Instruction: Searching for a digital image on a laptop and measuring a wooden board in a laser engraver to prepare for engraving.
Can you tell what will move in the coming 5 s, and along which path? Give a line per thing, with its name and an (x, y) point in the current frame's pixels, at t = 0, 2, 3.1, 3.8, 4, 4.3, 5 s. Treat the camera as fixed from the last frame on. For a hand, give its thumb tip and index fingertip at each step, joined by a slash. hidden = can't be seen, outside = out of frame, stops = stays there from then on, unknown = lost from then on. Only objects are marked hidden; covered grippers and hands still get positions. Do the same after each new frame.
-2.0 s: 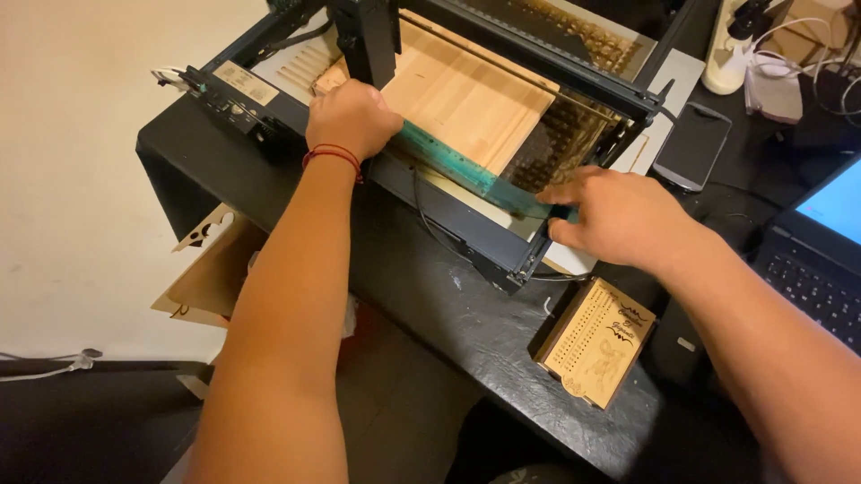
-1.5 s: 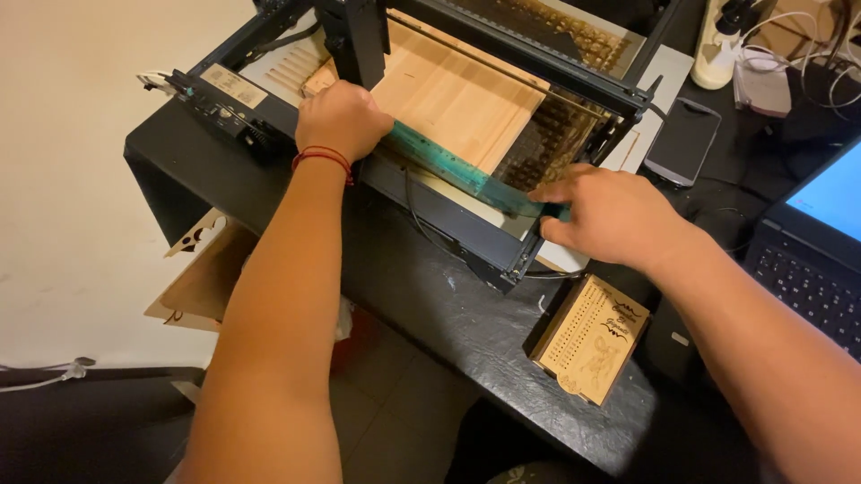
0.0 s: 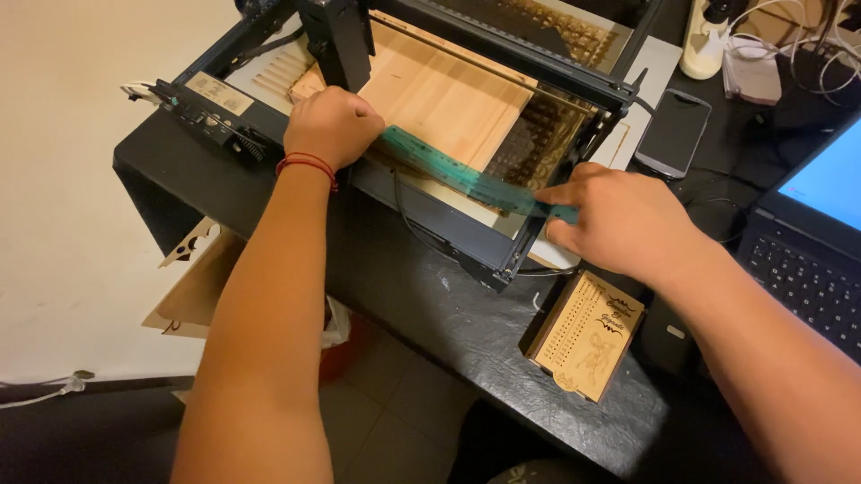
translucent teal ruler: (455, 173) outside stops
left hand: (358, 130)/(346, 127) (313, 208)/(309, 177) (749, 432)/(768, 437) outside outside outside outside
right hand: (554, 222)/(540, 196) outside outside outside outside outside outside

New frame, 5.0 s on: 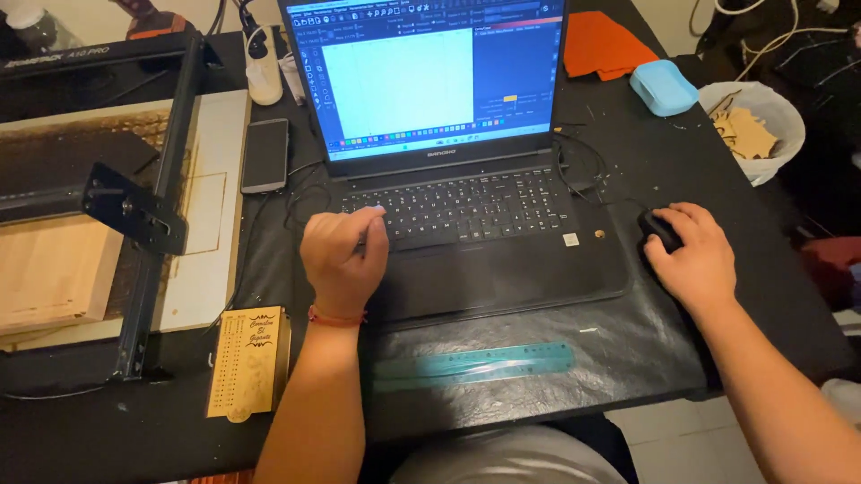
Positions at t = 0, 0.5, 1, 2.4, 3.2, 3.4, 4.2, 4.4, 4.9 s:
left hand: (372, 217)/(383, 215) (363, 222)/(376, 223) (360, 222)/(374, 221) (387, 233)/(388, 217) (402, 240)/(393, 216) stops

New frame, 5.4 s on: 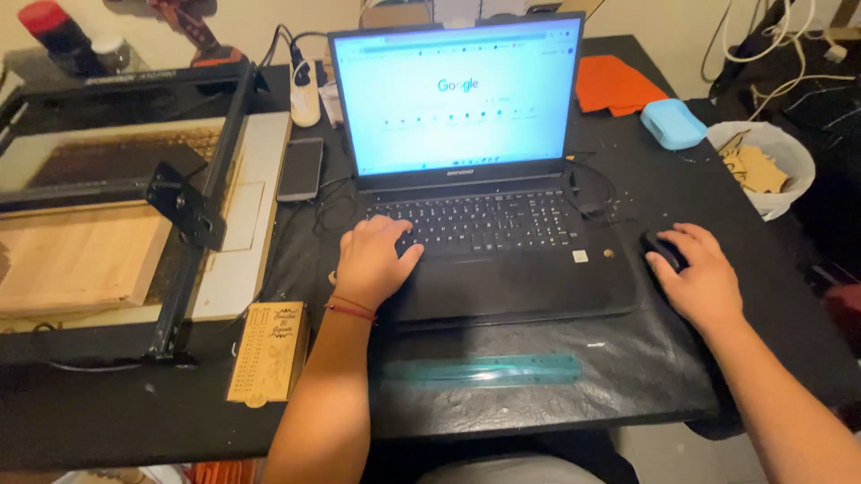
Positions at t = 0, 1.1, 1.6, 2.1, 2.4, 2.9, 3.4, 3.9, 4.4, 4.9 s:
left hand: (417, 246)/(409, 227) (429, 242)/(418, 224) (429, 241)/(419, 222) (429, 241)/(419, 224) (429, 241)/(419, 224) (422, 238)/(408, 219) (421, 244)/(412, 225) (413, 244)/(413, 227) (426, 252)/(435, 230) (415, 246)/(419, 227)
right hand: (653, 257)/(660, 237) (655, 259)/(662, 235) (653, 258)/(666, 229) (655, 260)/(657, 236) (653, 260)/(655, 236) (489, 250)/(489, 218) (488, 231)/(483, 217) (485, 238)/(482, 214) (485, 236)/(481, 211) (478, 237)/(479, 213)

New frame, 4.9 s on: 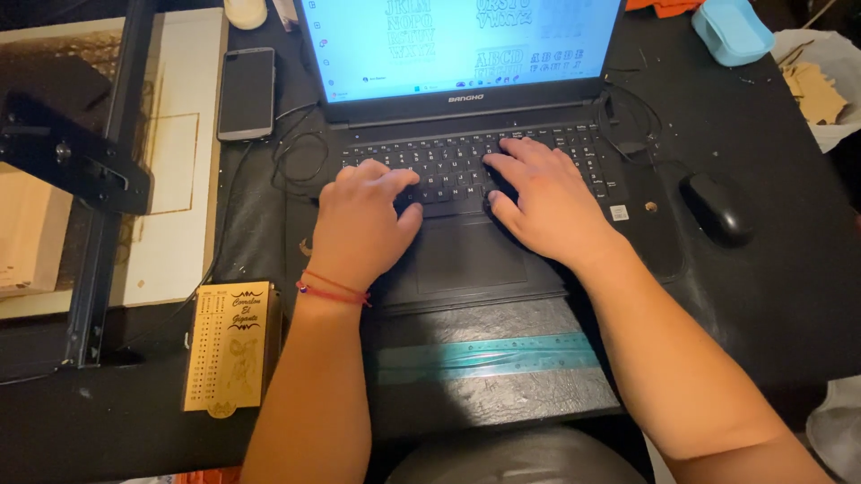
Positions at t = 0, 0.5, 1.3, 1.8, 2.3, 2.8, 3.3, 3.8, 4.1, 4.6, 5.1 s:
right hand: (492, 195)/(491, 160) (491, 198)/(489, 162) (489, 198)/(489, 162) (488, 200)/(489, 165) (481, 213)/(480, 175) (464, 221)/(467, 185) (452, 217)/(459, 171) (457, 213)/(466, 164) (469, 205)/(481, 155) (473, 196)/(489, 146) (472, 204)/(487, 151)

